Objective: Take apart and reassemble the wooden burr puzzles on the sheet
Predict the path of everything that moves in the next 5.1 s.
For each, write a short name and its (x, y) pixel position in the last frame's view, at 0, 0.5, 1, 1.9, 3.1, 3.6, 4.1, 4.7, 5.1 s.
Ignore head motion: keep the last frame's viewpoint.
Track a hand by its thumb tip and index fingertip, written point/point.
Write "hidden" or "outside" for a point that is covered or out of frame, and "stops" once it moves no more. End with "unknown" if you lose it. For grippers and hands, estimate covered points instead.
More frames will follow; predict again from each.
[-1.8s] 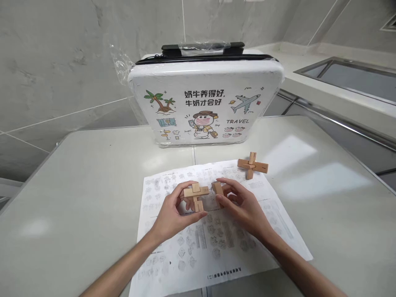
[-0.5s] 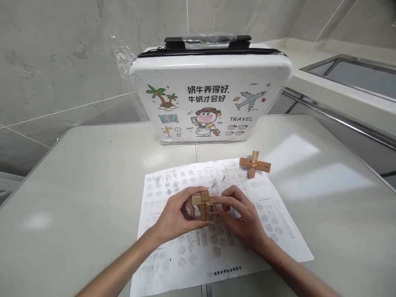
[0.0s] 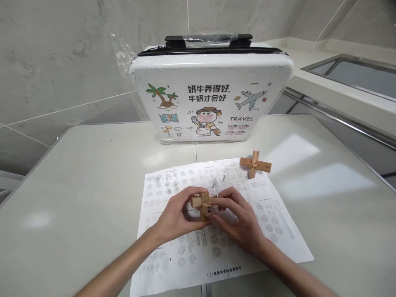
light wooden burr puzzle body: (203, 203) (204, 206) (221, 181) (234, 165) stops
light wooden block marked 2: (207, 210) (207, 212) (224, 177) (238, 170) stops
left hand: (211, 222)/(208, 193) (212, 229)/(209, 196) (211, 214)/(203, 181) (210, 207)/(207, 214) (205, 207)/(202, 216) (206, 207)/(202, 216) (206, 206)/(202, 216) stops
right hand: (214, 210)/(208, 203) (215, 205)/(215, 216) (228, 182)/(227, 199) (223, 187)/(223, 192) (214, 200)/(214, 206) (214, 201)/(214, 206) (214, 199)/(215, 206) (229, 184)/(233, 201) (272, 161)/(263, 183)

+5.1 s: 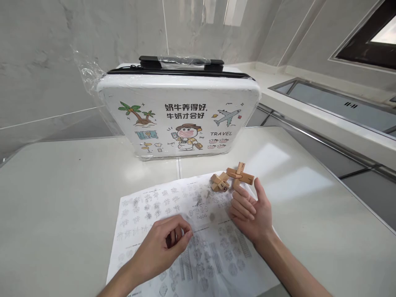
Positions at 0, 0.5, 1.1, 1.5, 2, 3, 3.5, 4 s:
brown C-notched wooden slat marked 1: (241, 176) (241, 176) (245, 169) (223, 188) (193, 239) (193, 244) (190, 240) (185, 238)
brown C-notched wooden slat marked 3: (238, 177) (238, 177) (246, 176) (220, 198) (187, 238) (185, 236) (183, 234) (179, 237)
brown wooden slat with oval slot: (239, 172) (239, 172) (248, 174) (222, 197) (190, 245) (191, 232) (192, 228) (187, 232)
left hand: (193, 230)/(189, 242) (193, 231)/(190, 242) (194, 232)/(191, 242) (194, 234)/(192, 223) (198, 290)/(194, 212) (194, 262)/(194, 213) (198, 287)/(183, 204) (192, 274)/(179, 202)
right hand: (253, 177)/(248, 200) (252, 175)/(252, 183) (248, 179)/(256, 185) (215, 209)/(218, 223) (201, 242)/(207, 252) (198, 235)/(214, 243) (200, 236)/(210, 246) (198, 240)/(208, 248)

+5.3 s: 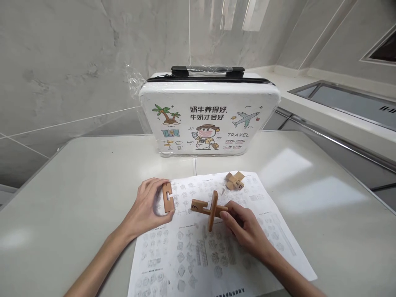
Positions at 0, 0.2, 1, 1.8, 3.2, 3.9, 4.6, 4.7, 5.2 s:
brown C-notched wooden slat marked 3: (207, 209) (208, 208) (201, 235) (202, 238) (198, 237) (198, 228) (197, 228) (197, 228) (202, 213)
brown wooden slat with oval slot: (213, 210) (213, 211) (209, 240) (216, 247) (220, 217) (208, 219) (207, 222) (207, 224) (210, 208)
left hand: (170, 209)/(170, 184) (169, 208)/(170, 182) (194, 224)/(184, 244) (195, 225)/(189, 243) (191, 217)/(177, 237) (193, 216)/(193, 205) (182, 207)/(180, 185) (183, 208)/(182, 186) (185, 212)/(192, 195)
right hand: (221, 211)/(230, 226) (222, 210)/(230, 225) (223, 246)/(205, 223) (226, 255)/(217, 238) (218, 214)/(213, 207) (215, 224)/(206, 213) (205, 265)/(191, 233) (205, 262)/(190, 237) (210, 230)/(196, 215)

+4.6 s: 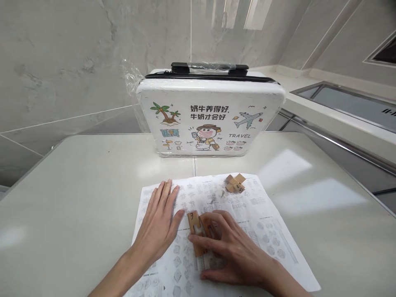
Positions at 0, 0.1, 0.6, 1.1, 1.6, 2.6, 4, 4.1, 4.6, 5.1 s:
brown C-notched wooden slat marked 3: (196, 233) (195, 233) (201, 216) (196, 226) (194, 225) (195, 222) (187, 227) (186, 227) (169, 208) (161, 202)
brown wooden slat with oval slot: (207, 226) (206, 229) (210, 211) (210, 222) (215, 228) (213, 234) (197, 226) (195, 226) (177, 204) (169, 198)
left hand: (181, 210)/(179, 187) (181, 211)/(181, 188) (183, 216)/(191, 198) (186, 218)/(193, 198) (190, 223)/(190, 197) (195, 240)/(203, 212) (192, 247)/(205, 211) (196, 247)/(205, 211) (184, 217)/(183, 189) (176, 207)/(173, 182)
right hand: (203, 271)/(190, 238) (204, 269)/(188, 242) (209, 235)/(195, 219) (215, 257)/(196, 224) (214, 233)/(207, 215) (212, 248)/(200, 223) (207, 245)/(198, 228) stops

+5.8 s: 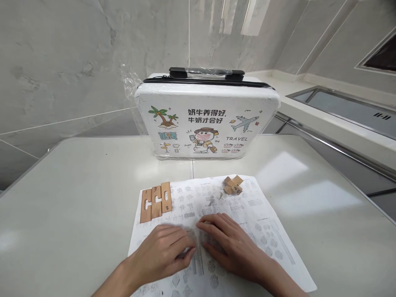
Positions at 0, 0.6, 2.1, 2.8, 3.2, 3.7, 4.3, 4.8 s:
light wooden burr puzzle body: (233, 186) (233, 186) (227, 187) (199, 228) (193, 243) (197, 257) (194, 250) (194, 249)
light wooden block marked 2: (237, 189) (237, 189) (231, 192) (203, 227) (196, 242) (206, 263) (205, 251) (205, 248)
right hand: (209, 241)/(196, 228) (226, 213)/(224, 195) (229, 204)/(230, 192) (213, 245)/(209, 238) (211, 252)/(205, 244) (206, 259)/(204, 259) (208, 248)/(205, 247) (207, 248)/(203, 246)

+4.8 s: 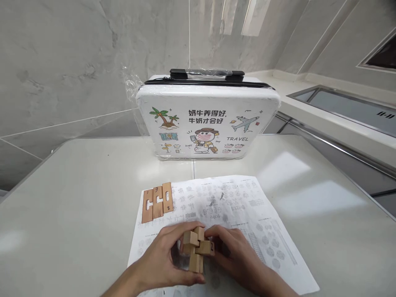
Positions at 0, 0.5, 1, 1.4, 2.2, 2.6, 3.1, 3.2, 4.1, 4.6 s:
light wooden burr puzzle body: (196, 248) (201, 251) (202, 255) (199, 243) (202, 238) (201, 246) (199, 248) (199, 241) (200, 241) (193, 234)
light wooden block marked 2: (207, 247) (211, 251) (212, 254) (208, 242) (211, 237) (212, 243) (211, 242) (210, 236) (210, 237) (211, 226)
left hand: (203, 290)/(200, 227) (200, 252)/(207, 229) (199, 263)/(210, 233) (200, 246)/(208, 223) (196, 239)/(203, 217) (192, 243)/(203, 217) (193, 241)/(203, 218) (194, 239)/(202, 217) (210, 270)/(205, 226) (203, 254)/(192, 217)
right hand: (209, 248)/(204, 246) (214, 250)/(206, 243) (213, 252)/(207, 248) (209, 247)/(199, 234) (213, 237)/(202, 230) (216, 240)/(202, 232) (217, 242)/(200, 234) (215, 254)/(200, 228) (207, 245)/(199, 228) (213, 231)/(207, 223)

